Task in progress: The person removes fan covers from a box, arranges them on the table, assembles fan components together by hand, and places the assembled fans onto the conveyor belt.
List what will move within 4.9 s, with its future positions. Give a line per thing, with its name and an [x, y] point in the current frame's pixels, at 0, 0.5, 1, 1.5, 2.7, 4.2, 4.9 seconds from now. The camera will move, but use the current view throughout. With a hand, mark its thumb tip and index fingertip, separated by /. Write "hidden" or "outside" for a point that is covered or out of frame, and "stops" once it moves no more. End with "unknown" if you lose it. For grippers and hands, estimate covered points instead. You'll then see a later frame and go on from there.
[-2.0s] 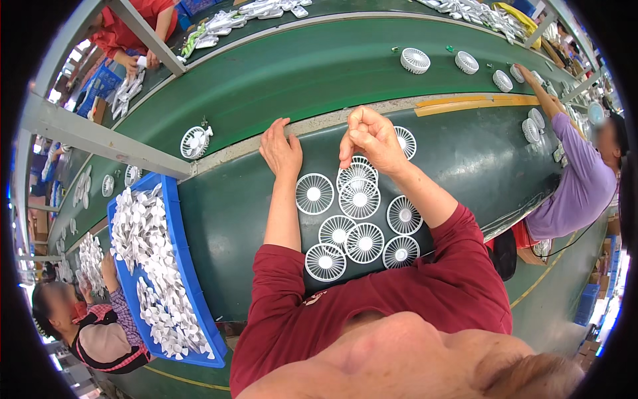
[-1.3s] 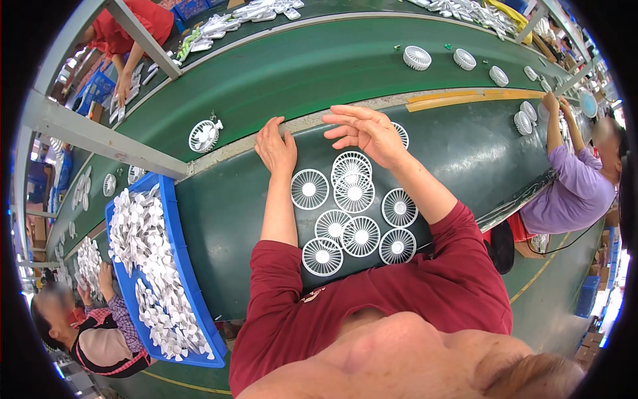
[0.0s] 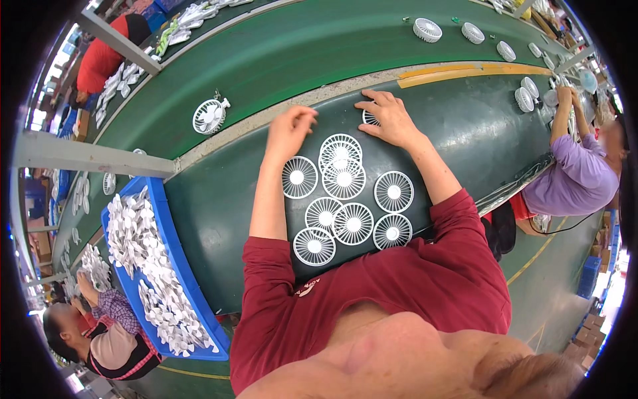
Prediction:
white fan head with blades: [208, 117] [208, 117] [231, 103] [293, 92] [312, 63] [414, 31] [414, 31]
round white fan cover: [374, 116] [381, 109] [380, 102] [299, 97] [313, 61] [416, 28] [416, 28]
left hand: [310, 117]/[312, 114] [304, 65]/[304, 58] [220, 96]/[211, 90] [284, 85]/[284, 81] [310, 105]/[304, 90] [262, 354]/[247, 354] [222, 380]/outside
right hand: [365, 127]/[359, 104] [369, 119]/[367, 95] [369, 108]/[372, 80] [306, 106]/[300, 66] [318, 66]/[313, 47] [326, 77]/[324, 66] [329, 75]/[326, 62]

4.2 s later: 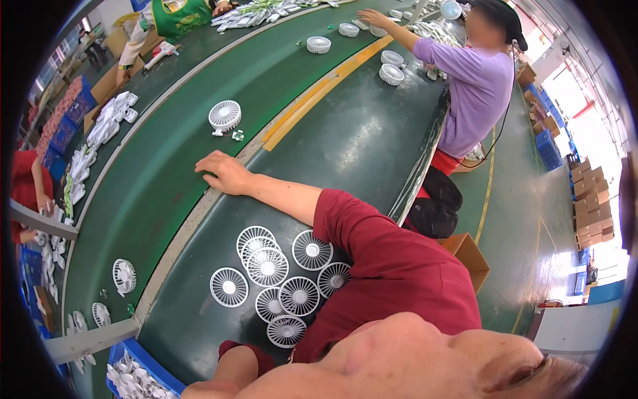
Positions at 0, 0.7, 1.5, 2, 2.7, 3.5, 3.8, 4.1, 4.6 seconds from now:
white fan head with blades: [124, 275] [124, 275] [124, 275] [124, 275] [142, 231] [208, 231] [182, 228] [191, 234] [180, 242]
round white fan cover: [228, 287] [228, 287] [228, 287] [228, 287] [221, 275] [200, 183] [198, 197] [194, 210] [187, 222]
right hand: [206, 179]/[199, 170] [207, 175]/[199, 164] [205, 177]/[195, 168] [208, 180]/[199, 175] [244, 277]/[212, 278] [198, 179]/[194, 173] [199, 196]/[186, 174] [199, 206]/[178, 190] [201, 238]/[176, 200]

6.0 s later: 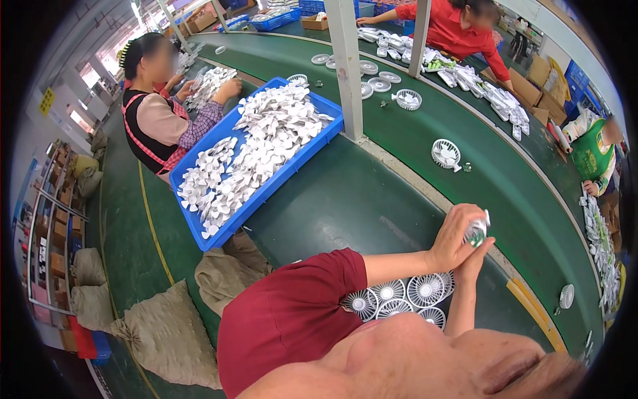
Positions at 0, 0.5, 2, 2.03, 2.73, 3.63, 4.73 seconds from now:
white fan head with blades: [476, 231] [466, 225] [562, 271] stops
white fan head with blades: [446, 153] [446, 153] [451, 177] [450, 178] [447, 202] [553, 235] [553, 235]
white fan head with blades: [408, 99] [408, 99] [408, 99] [408, 99] [408, 99] [458, 132] [401, 152]
round white fan cover: [480, 232] [472, 227] [564, 270] stops
round white fan cover: [425, 289] [425, 289] [439, 257] [445, 250] [452, 203] [555, 234] [555, 234]
round white fan cover: [365, 91] [365, 91] [365, 91] [365, 91] [365, 91] [365, 91] [396, 128]
left hand: [473, 233]/[476, 209] [463, 217]/[467, 203] [444, 165]/[444, 163] [442, 165]/[444, 164] [447, 180]/[461, 187] [464, 147]/[456, 134] [385, 144]/[406, 141]
right hand: [486, 239]/[473, 221] [474, 242]/[477, 211] [452, 254]/[455, 253] [457, 249]/[459, 249] [447, 216]/[464, 190] [484, 213]/[498, 203] [426, 150]/[429, 148]

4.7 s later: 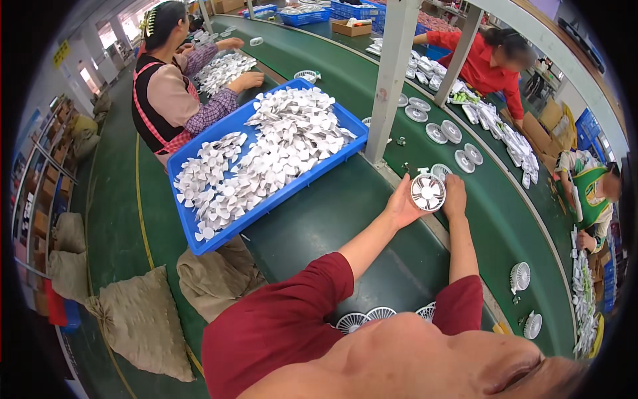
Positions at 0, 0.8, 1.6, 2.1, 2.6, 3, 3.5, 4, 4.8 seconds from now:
white fan head with blades: [428, 192] [456, 225] [484, 222] [539, 280] stops
white fan head with blades: [367, 124] [367, 124] [367, 124] [409, 162] [451, 191] [479, 225] [489, 219] [527, 252] [537, 279]
round white fan cover: [441, 175] [457, 223] [486, 222] [541, 280] stops
round white fan cover: [465, 161] [465, 161] [465, 161] [489, 191] [484, 209] [459, 218] [470, 212] [523, 252] [538, 278]
round white fan cover: [420, 104] [420, 104] [420, 104] [420, 104] [420, 104] [420, 104] [420, 104] [420, 104] [479, 159]
round white fan cover: [416, 114] [416, 114] [416, 114] [416, 114] [416, 114] [416, 114] [416, 114] [416, 114] [478, 171]
left hand: [406, 174]/[427, 175] [440, 196]/[454, 204] [451, 225]/[452, 201] [404, 148]/[411, 144] [430, 169]/[432, 170] [443, 188]/[456, 197] [449, 196]/[450, 182] [447, 205]/[444, 185] [460, 176]/[468, 160]
right hand: [441, 186]/[444, 184] [441, 224]/[451, 199] [464, 212]/[472, 202] [468, 193]/[484, 182] [487, 204]/[491, 200] [454, 215]/[463, 197] [451, 218]/[459, 196] [506, 244]/[525, 243] [545, 274]/[548, 263]

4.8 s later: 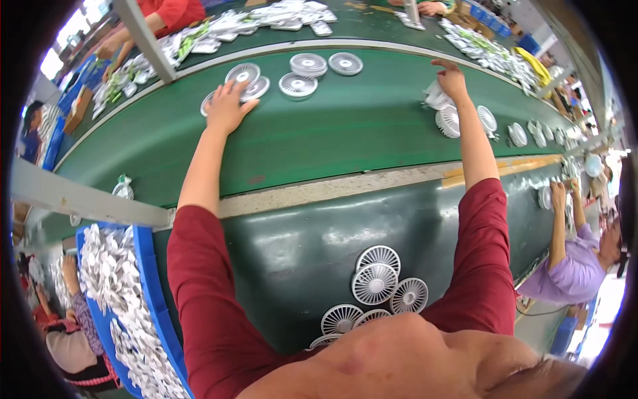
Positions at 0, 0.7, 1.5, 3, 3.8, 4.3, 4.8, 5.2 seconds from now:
white fan head with blades: [439, 95] [534, 136] stops
white fan head with blades: [123, 191] [123, 191] [123, 191] [123, 191] [180, 182] [246, 178] [304, 227] [301, 246]
round white fan cover: [440, 93] [534, 134] stops
round white fan cover: [210, 104] [210, 104] [210, 104] [305, 173] [264, 250] stops
round white fan cover: [242, 76] [252, 79] [284, 137] [282, 264] [282, 264] [282, 264] hidden hidden
round white fan cover: [253, 89] [253, 84] [286, 144] [314, 268] stops
round white fan cover: [308, 63] [326, 60] [341, 120] [321, 294] stops
round white fan cover: [298, 85] [298, 85] [298, 85] [378, 143] [340, 230] stops
round white fan cover: hidden hidden [333, 70] [360, 132] [324, 264] stops
round white fan cover: [345, 64] [345, 64] [345, 64] [374, 122] [350, 228] [315, 195] [310, 221] [309, 243]
left hand: [253, 104]/[244, 83] [242, 97]/[238, 85] [272, 154]/[273, 139] [326, 185]/[315, 151] [194, 176]/[186, 160] [237, 154]/[234, 149] [278, 168]/[308, 156] [266, 172]/[301, 159]
right hand: [438, 76]/[429, 65] [317, 98]/[320, 62] [353, 133]/[343, 121] [376, 136]/[369, 124] [364, 203]/[355, 198] [334, 163]/[329, 150] [323, 176]/[307, 154] [309, 223]/[289, 171]

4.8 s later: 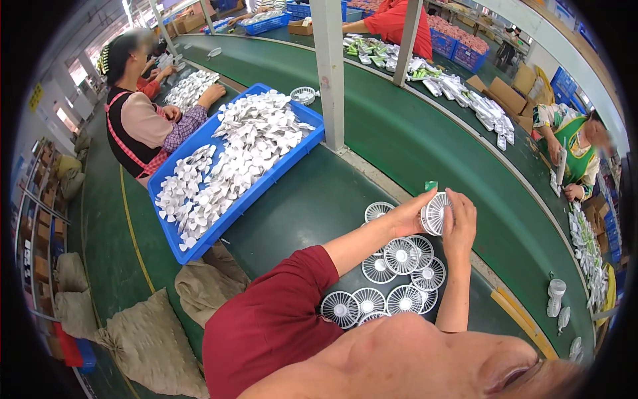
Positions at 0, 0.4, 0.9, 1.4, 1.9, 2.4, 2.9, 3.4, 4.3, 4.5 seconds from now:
white fan head with blades: [433, 213] [431, 214] [461, 216] [477, 238] [502, 255] [499, 251] [529, 265] stops
white fan head with blades: [304, 96] [304, 96] [304, 96] [304, 96] [304, 96] [304, 96] [304, 96] [367, 131] [416, 189] [410, 192]
round white fan cover: [380, 215] [380, 215] [380, 215] [380, 215] [380, 215] [380, 215] [380, 215] [389, 219] [436, 202] [429, 205]
round white fan cover: [438, 213] [436, 216] [461, 218] [479, 242] [505, 258] [502, 255] [532, 266] stops
left hand: [431, 187]/[447, 198] [426, 182]/[446, 194] [416, 203]/[425, 191] [413, 186]/[420, 177] [424, 199]/[419, 177] [417, 185]/[416, 175] [373, 119]/[369, 103] [378, 133]/[383, 120] [425, 174]/[436, 183] [421, 175]/[434, 182]
right hand: [449, 211]/[453, 193] [426, 222]/[442, 189] [443, 215]/[433, 187] [400, 226]/[436, 182] [417, 211]/[426, 187] [416, 207]/[423, 184] [413, 214]/[428, 197] [375, 245]/[387, 227] [422, 206]/[437, 211] [413, 211]/[430, 203]

